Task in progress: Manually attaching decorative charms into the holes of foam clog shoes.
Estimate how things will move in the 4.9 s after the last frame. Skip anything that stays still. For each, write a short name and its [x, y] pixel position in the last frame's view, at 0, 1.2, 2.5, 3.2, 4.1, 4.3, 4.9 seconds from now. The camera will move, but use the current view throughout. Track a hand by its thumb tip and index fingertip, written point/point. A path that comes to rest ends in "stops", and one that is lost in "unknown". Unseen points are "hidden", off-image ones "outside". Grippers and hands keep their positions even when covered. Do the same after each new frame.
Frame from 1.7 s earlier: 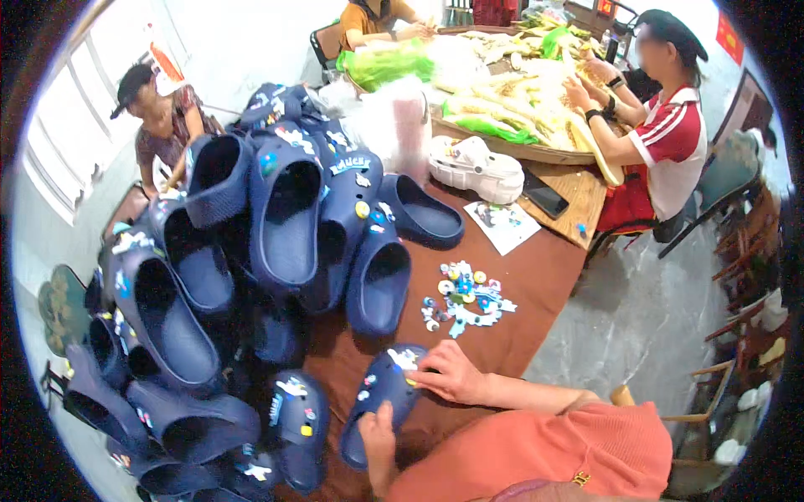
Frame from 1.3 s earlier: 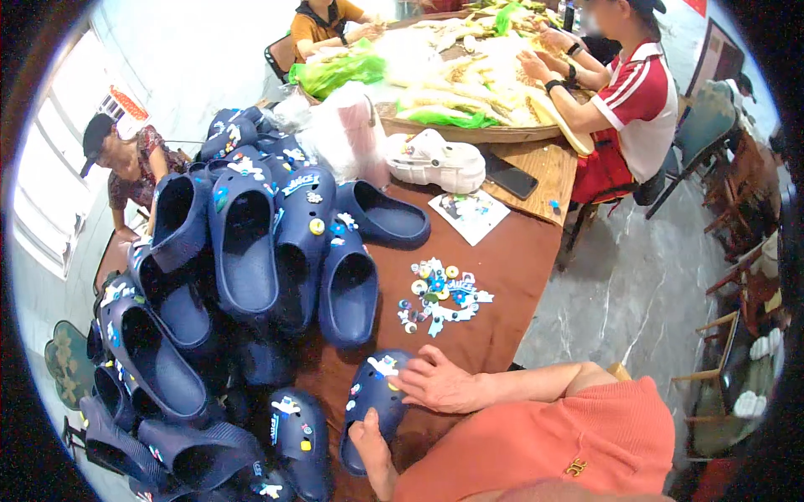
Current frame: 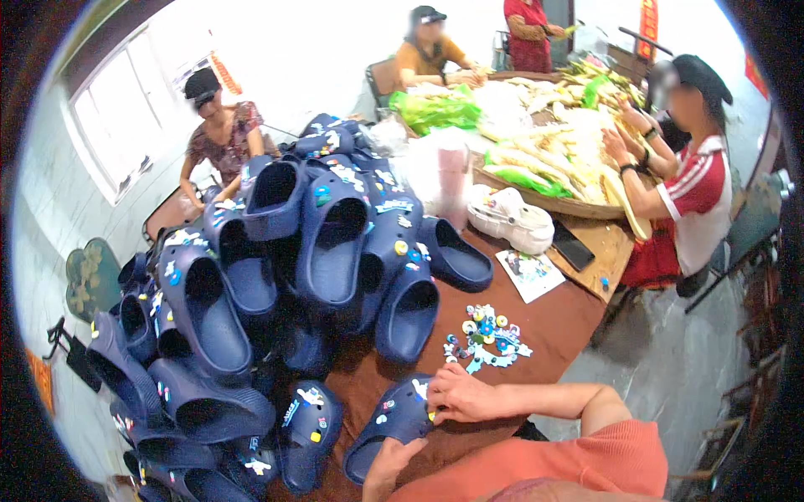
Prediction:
left hand: [426, 443]/[424, 417] [417, 437]/[410, 405] [416, 440]/[412, 414] [425, 436]/[421, 410] stops
right hand: [438, 418]/[434, 409] [431, 409]/[422, 401] [426, 413]/[416, 400] [439, 402]/[429, 395] [449, 411]/[433, 403] [444, 405]/[428, 402] [437, 415]/[427, 405]

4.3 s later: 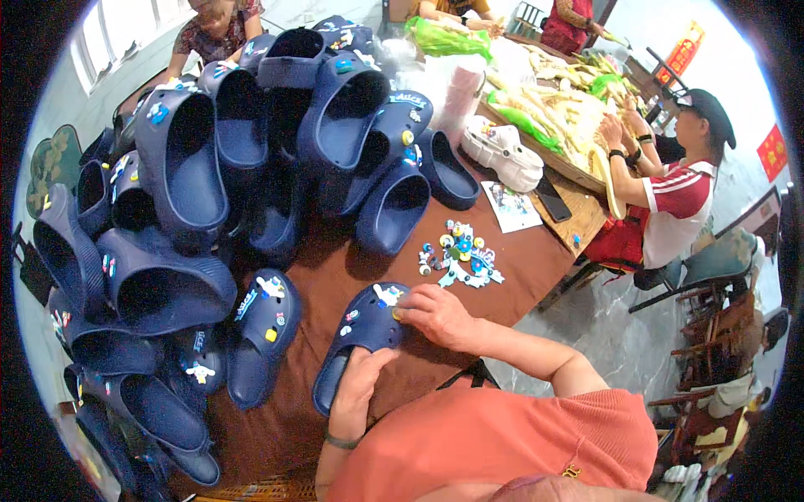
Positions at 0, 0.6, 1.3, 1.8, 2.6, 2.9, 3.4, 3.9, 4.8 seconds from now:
small white and blue charm: hidden hidden hidden hidden [406, 324] [395, 330] [413, 317] [395, 336] [388, 335]
left hand: [396, 354]/[393, 328] [396, 351]/[394, 325] [390, 352]/[387, 325] [395, 353]/[390, 326] [374, 329]/[381, 349] [377, 328]/[386, 338] [378, 330]/[389, 337] [376, 329]/[389, 345] [388, 351]/[380, 345]
right hand: [414, 320]/[399, 312] [405, 329]/[397, 317] [462, 240]/[463, 234] [452, 248]/[449, 244] [413, 326]/[410, 318] [406, 331]/[403, 324] [418, 324]/[411, 318] [407, 344]/[403, 336] [406, 344]/[397, 336]

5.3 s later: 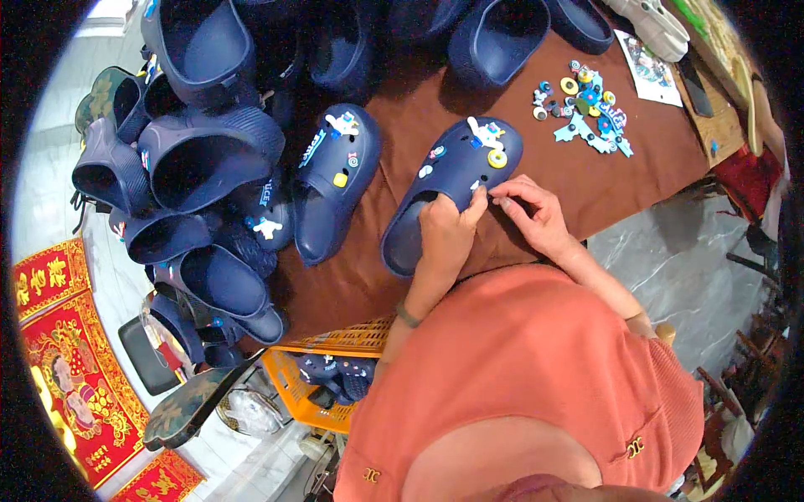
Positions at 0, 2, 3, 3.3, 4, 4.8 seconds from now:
navy clog with white cartoon charm: [450, 188] [141, 60] [131, 89] stops
navy clog with Alice banners: [173, 326] [173, 326] [175, 330] [155, 329] [475, 195] [449, 202]
blue Alice banner charm: hidden hidden hidden hidden [514, 156] [490, 138]
yellow heart charm: hidden hidden hidden hidden [506, 199] [497, 174]
small pale yellow charm: hidden hidden hidden hidden [475, 234] [490, 202]
left hand: [483, 193]/[469, 187] [144, 77]/[145, 73] [187, 304]/[182, 311] [176, 303]/[180, 311] [436, 267]/[435, 259] [465, 220]/[471, 194]
right hand: [502, 203]/[495, 194] [505, 192]/[500, 189] [504, 188]/[500, 187] [501, 197]/[496, 191] [569, 144]/[523, 112] [509, 164]/[507, 130]

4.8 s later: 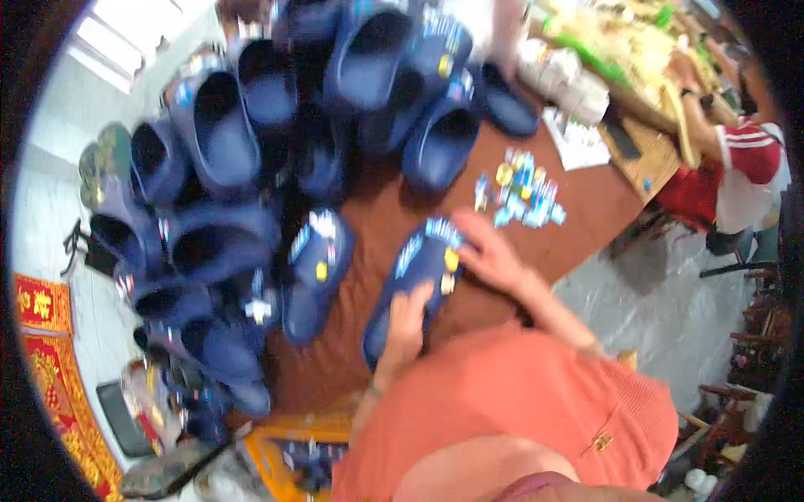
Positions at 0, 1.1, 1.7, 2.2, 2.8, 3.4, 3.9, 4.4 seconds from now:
blue Alice banner charm: [443, 231] [447, 237] hidden hidden hidden [502, 223] hidden hidden
yellow heart charm: [451, 260] [462, 270] [467, 268] [469, 270] [466, 262] [463, 254] [461, 261] [475, 225]
small pale yellow charm: [447, 284] [456, 292] [461, 288] [463, 289] [462, 288] [455, 282] stops
left hand: [427, 301]/[431, 279] [442, 292]/[451, 288] [445, 290]/[450, 277] [451, 294]/[449, 271] [448, 292]/[454, 276] [437, 288]/[447, 286] stops
right hand: [460, 251]/[456, 223] [429, 242]/[451, 237] [406, 268]/[409, 255] [407, 276]/[418, 258] [402, 269]/[422, 257] [482, 217]/[481, 221] [464, 270]/[455, 249] [479, 218]/[468, 223]

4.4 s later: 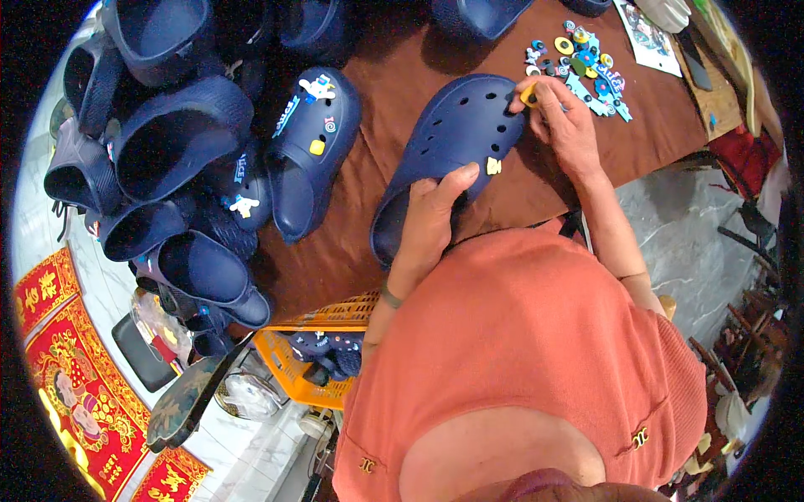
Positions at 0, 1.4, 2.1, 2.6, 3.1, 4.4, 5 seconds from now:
navy clog with Alice banners: [446, 163] [454, 158] [449, 163] [450, 162] [446, 166] [432, 167] [427, 173]
blue Alice banner charm: hidden hidden hidden hidden hidden [571, 99] [487, 109]
yellow heart charm: [528, 95] [505, 181] hidden hidden [509, 173] [516, 44] [516, 44]
small pale yellow charm: [494, 166] [483, 178] hidden hidden hidden hidden hidden
left hand: [469, 167]/[482, 173] [459, 167]/[467, 186] [458, 176]/[444, 204] [457, 168]/[453, 183] [487, 178]/[487, 178] [463, 178]/[461, 193] [473, 179]/[469, 191]
right hand: [534, 88]/[517, 91] [478, 183]/[497, 174] [482, 184]/[495, 177] [483, 178]/[497, 174] [488, 177]/[493, 159] [565, 105]/[563, 83] [482, 100]/[487, 83]

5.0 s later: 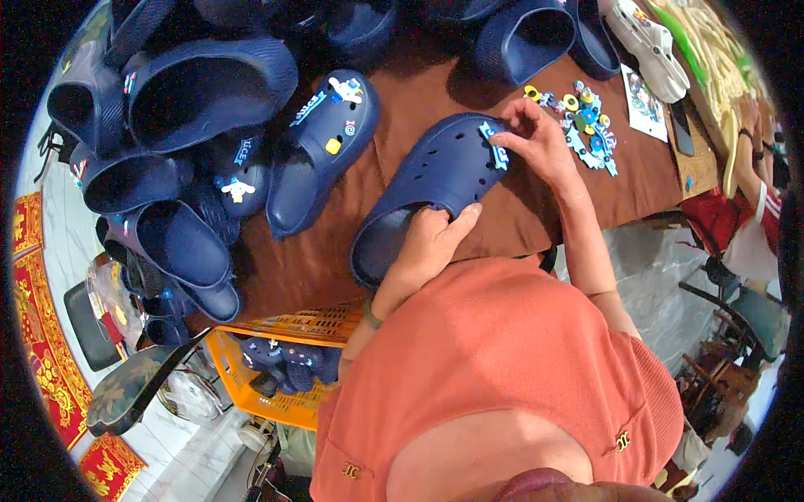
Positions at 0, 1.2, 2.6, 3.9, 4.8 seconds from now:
blue Alice banner charm: [495, 146] [472, 129] [482, 133] hidden [488, 134]
blue Alice banner charm: hidden hidden [589, 156] [450, 157] [437, 147]
left hand: [474, 205]/[465, 217] [474, 201]/[463, 216] [473, 203]/[466, 204] [487, 222]/[473, 225] [474, 202]/[462, 217]
right hand: [493, 136]/[499, 122] [512, 144]/[483, 128] [581, 159]/[589, 149] [475, 165]/[461, 154] [591, 153]/[593, 147]

